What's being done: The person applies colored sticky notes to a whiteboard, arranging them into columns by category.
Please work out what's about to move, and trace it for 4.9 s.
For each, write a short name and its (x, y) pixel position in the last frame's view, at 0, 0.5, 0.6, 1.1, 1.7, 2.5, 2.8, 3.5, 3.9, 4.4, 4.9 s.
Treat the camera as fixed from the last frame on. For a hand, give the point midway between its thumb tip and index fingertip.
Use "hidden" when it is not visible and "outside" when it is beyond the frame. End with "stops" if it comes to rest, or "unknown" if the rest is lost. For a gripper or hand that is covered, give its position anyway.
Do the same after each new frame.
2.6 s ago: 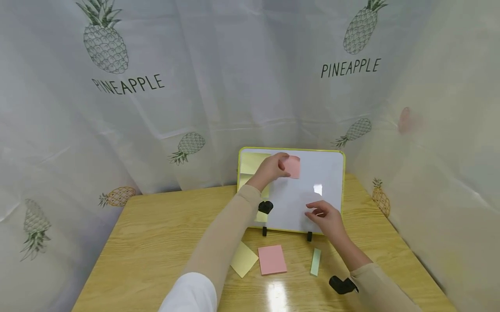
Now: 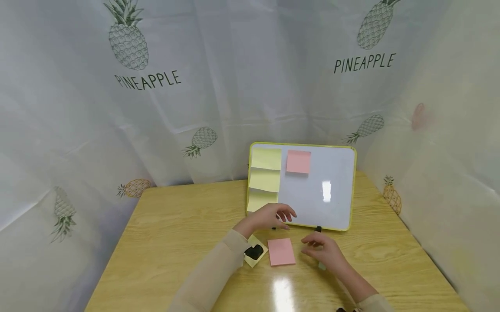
left hand: (295, 225) (284, 242) (282, 245) (275, 251) (274, 253) (275, 253) (276, 254) (275, 251) stops
right hand: (304, 250) (293, 253) (291, 254) (283, 263) (282, 263) (283, 260) (284, 258) (285, 253) stops

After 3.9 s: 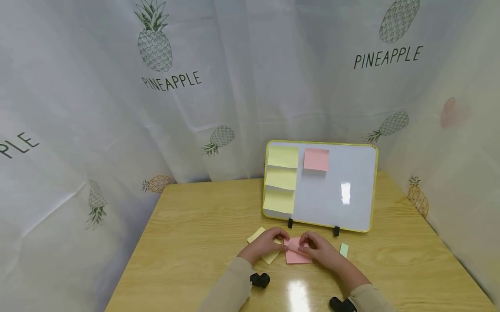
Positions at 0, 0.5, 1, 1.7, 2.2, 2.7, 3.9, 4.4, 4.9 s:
pink sticky note: (295, 245) (296, 245) (297, 244) (298, 241) (297, 236) (298, 234) (301, 232) stops
right hand: (302, 250) (302, 249) (303, 250) (308, 244) (308, 236) (309, 233) (313, 231) (315, 229) (319, 230)

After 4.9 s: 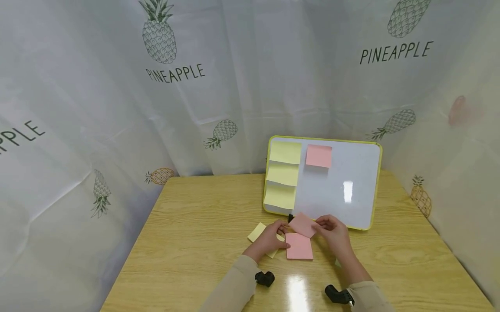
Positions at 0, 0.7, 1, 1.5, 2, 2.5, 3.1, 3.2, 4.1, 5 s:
pink sticky note: (303, 225) (306, 220) (309, 215) (311, 208) (321, 194) (320, 186) (317, 182) stops
left hand: (293, 239) (293, 240) (293, 240) (293, 241) (294, 241) (295, 240) (301, 188) (302, 183) (307, 178) (307, 178)
right hand: (318, 226) (321, 221) (323, 217) (326, 212) (334, 203) (333, 196) (327, 192) (327, 191) (325, 188) (325, 188)

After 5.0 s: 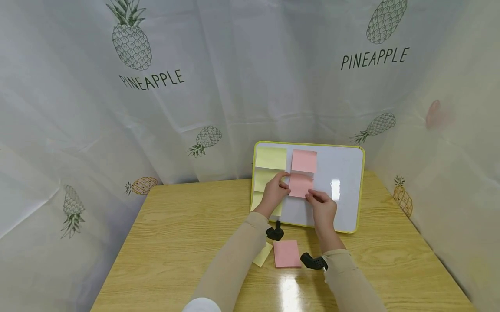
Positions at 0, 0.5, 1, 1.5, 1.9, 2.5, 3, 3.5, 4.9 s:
left hand: (293, 183) (294, 182) (295, 182) (296, 182) (296, 181) (300, 183) (306, 185) (311, 186) (301, 227)
right hand: (311, 193) (310, 193) (311, 193) (311, 194) (312, 198) (313, 211) (316, 223) (317, 232) (307, 246)

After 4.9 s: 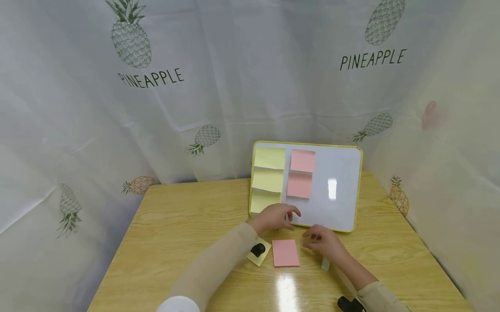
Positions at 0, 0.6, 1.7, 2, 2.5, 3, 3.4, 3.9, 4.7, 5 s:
pink sticky note: (285, 253) (285, 253) (285, 253) (285, 251) (286, 248) (285, 244) (284, 241) (284, 238) (285, 236) (286, 234)
left hand: (300, 226) (283, 253) (282, 264) (282, 263) (282, 256) (282, 256) (282, 254) stops
right hand: (306, 245) (291, 265) (290, 262) (290, 260) (294, 257) (294, 248) (295, 243) (297, 242) (301, 241) (302, 240)

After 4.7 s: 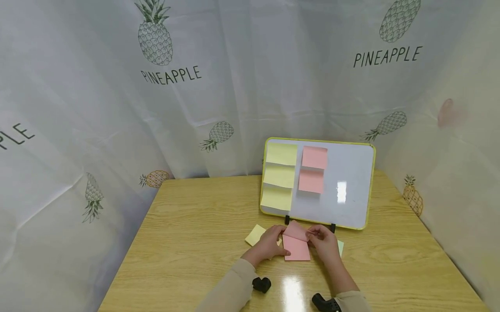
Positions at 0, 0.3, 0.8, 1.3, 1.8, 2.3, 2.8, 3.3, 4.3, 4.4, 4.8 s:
pink sticky note: (295, 231) (296, 229) (298, 228) (300, 225) (304, 221) (307, 221) (310, 217) (311, 211) (308, 205) stops
left hand: (292, 246) (291, 245) (291, 242) (293, 243) (294, 243) (294, 244) (295, 242) (295, 212) (302, 204) stops
right hand: (311, 236) (312, 235) (315, 234) (316, 231) (320, 227) (324, 227) (326, 225) (322, 221) (321, 213) stops

